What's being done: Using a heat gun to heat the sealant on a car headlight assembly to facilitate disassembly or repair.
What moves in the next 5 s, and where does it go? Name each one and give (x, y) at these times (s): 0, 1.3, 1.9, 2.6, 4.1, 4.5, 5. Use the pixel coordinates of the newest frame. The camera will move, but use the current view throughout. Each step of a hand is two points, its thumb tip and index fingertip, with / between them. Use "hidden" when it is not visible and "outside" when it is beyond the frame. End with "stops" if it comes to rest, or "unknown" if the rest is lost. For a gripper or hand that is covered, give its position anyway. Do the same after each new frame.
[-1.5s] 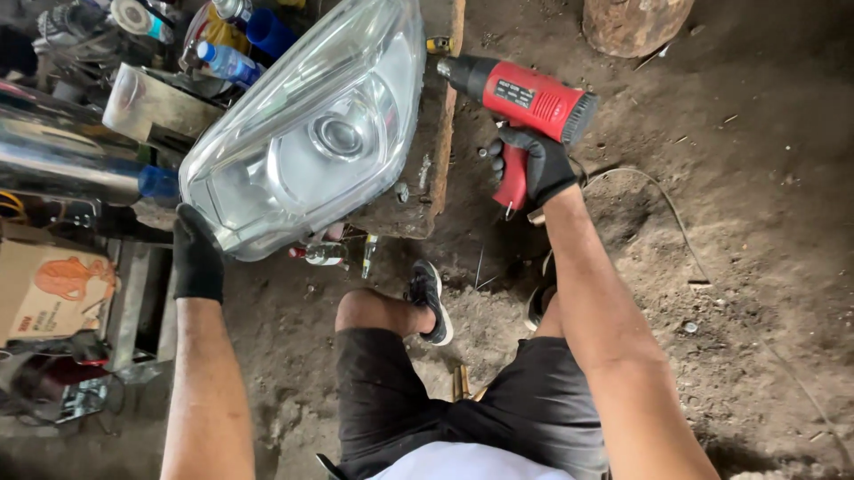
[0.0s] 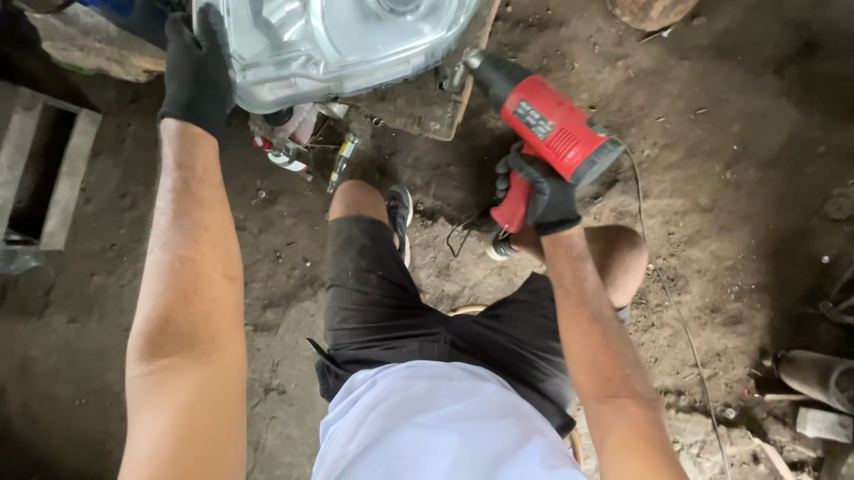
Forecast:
red heat gun: (544, 124) (453, 173) (459, 178) (498, 172) (485, 167) (471, 166) (458, 165)
car headlight assembly: (340, 37) (330, 32) (329, 42) (299, 113) stops
left hand: (209, 15)/(197, 15) (229, 29)/(224, 29) (254, 54)/(259, 57) (296, 125)/(320, 121) (344, 198)/(330, 189) (350, 205)/(338, 197) (351, 206)/(337, 199)
right hand: (515, 160)/(518, 148) (438, 213)/(441, 200) (448, 220)/(447, 199) (471, 201)/(469, 191) (465, 192)/(460, 182) (456, 194)/(450, 185) (436, 200)/(436, 189)

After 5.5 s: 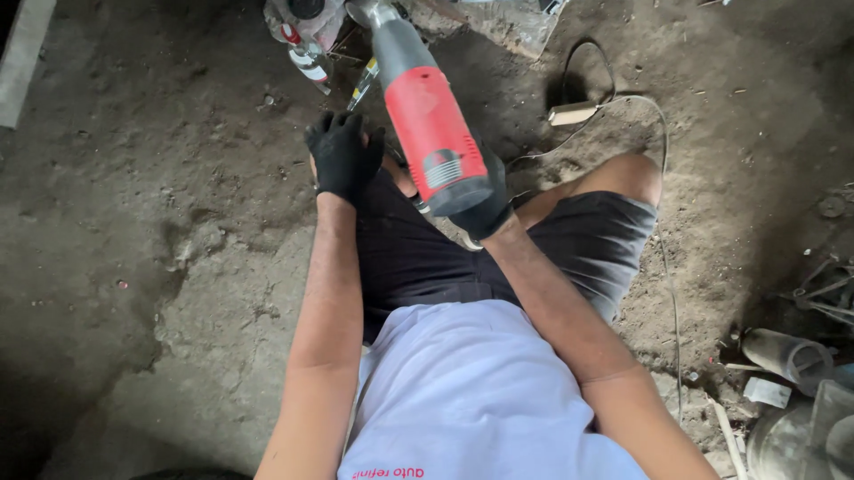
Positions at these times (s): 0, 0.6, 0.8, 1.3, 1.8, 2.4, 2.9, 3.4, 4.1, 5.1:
red heat gun: (427, 120) (427, 128) (426, 132) (407, 142) (440, 142) (462, 142) (440, 143) (480, 140) (427, 137) (383, 147)
left hand: (380, 135)/(362, 126) (388, 133)/(373, 117) (390, 136)/(375, 119) (391, 140)/(384, 121) (396, 140)/(384, 123) (399, 140)/(385, 125) (393, 140)/(387, 126) (401, 140)/(387, 125) (401, 141)/(384, 131) (388, 142)/(388, 122)
right hand: (423, 178)/(434, 149) (430, 177)/(441, 145) (429, 181)/(441, 146) (417, 190)/(426, 155) (441, 185)/(452, 159) (458, 185)/(472, 159) (445, 185)/(464, 152) (475, 184)/(489, 154) (445, 182)/(453, 143) (409, 201)/(410, 150)

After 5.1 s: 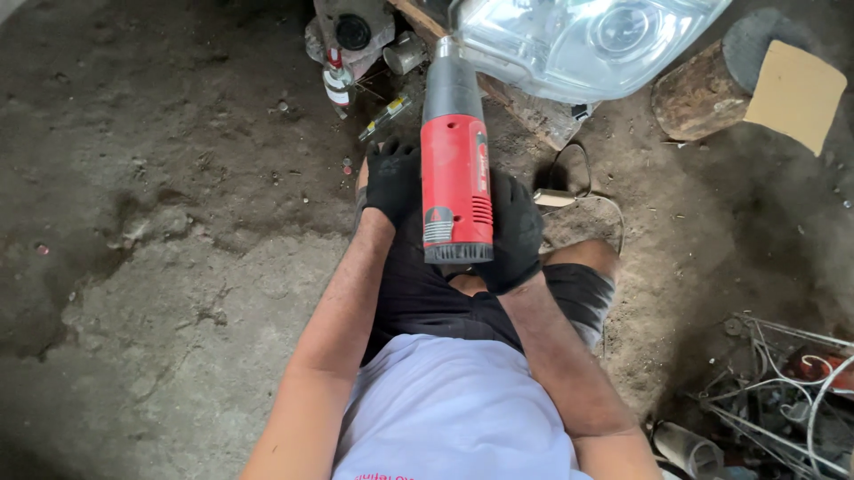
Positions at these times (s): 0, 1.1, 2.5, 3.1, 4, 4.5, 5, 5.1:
red heat gun: (455, 163) (469, 183) (507, 190) (531, 203) (502, 197) (505, 196) (522, 201) (525, 202)
left hand: (418, 169)/(423, 152) (424, 175)/(419, 158) (428, 169)/(419, 152) (441, 171)/(431, 156) (436, 174)/(425, 160) stops
right hand: (460, 216)/(480, 172) (471, 229)/(498, 191) (488, 238)/(499, 221) (496, 222)/(502, 217) (471, 209)/(470, 202) (471, 205)/(467, 199) (489, 210)/(492, 199) (492, 210)/(494, 199)

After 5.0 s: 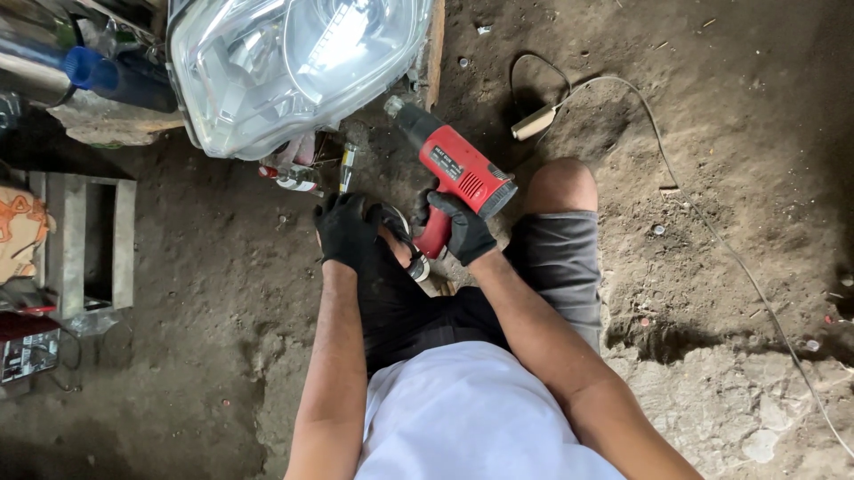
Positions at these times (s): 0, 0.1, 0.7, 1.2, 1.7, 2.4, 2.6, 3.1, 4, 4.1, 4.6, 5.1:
red heat gun: (458, 163) (460, 162) (456, 168) (497, 159) (489, 163) (497, 157) (510, 135) (518, 130) (531, 119) (527, 119) stops
car headlight assembly: (294, 64) (294, 64) (294, 64) (311, 62) (320, 57) (320, 60) (311, 63) (303, 54) (294, 57) (294, 55) (293, 47) (312, 40)
left hand: (377, 208)/(365, 199) (378, 209)/(365, 198) (373, 184)/(371, 183) (365, 121)/(364, 107) (369, 120)/(367, 105) (359, 130)/(359, 114) (350, 136)/(348, 121) (341, 140)/(347, 127) (393, 104)/(396, 103) (396, 98)/(400, 103) (391, 124)/(397, 122) (217, 25)/outside
right hand: (433, 199)/(432, 185) (435, 197)/(434, 183) (435, 203)/(435, 195) (470, 195)/(465, 189) (465, 198)/(462, 193) (472, 201)/(471, 193) (491, 176)/(489, 171) (509, 169)/(506, 160) (512, 156)/(509, 146) (508, 160)/(506, 150) (501, 167)/(502, 155) (504, 159)/(502, 152)

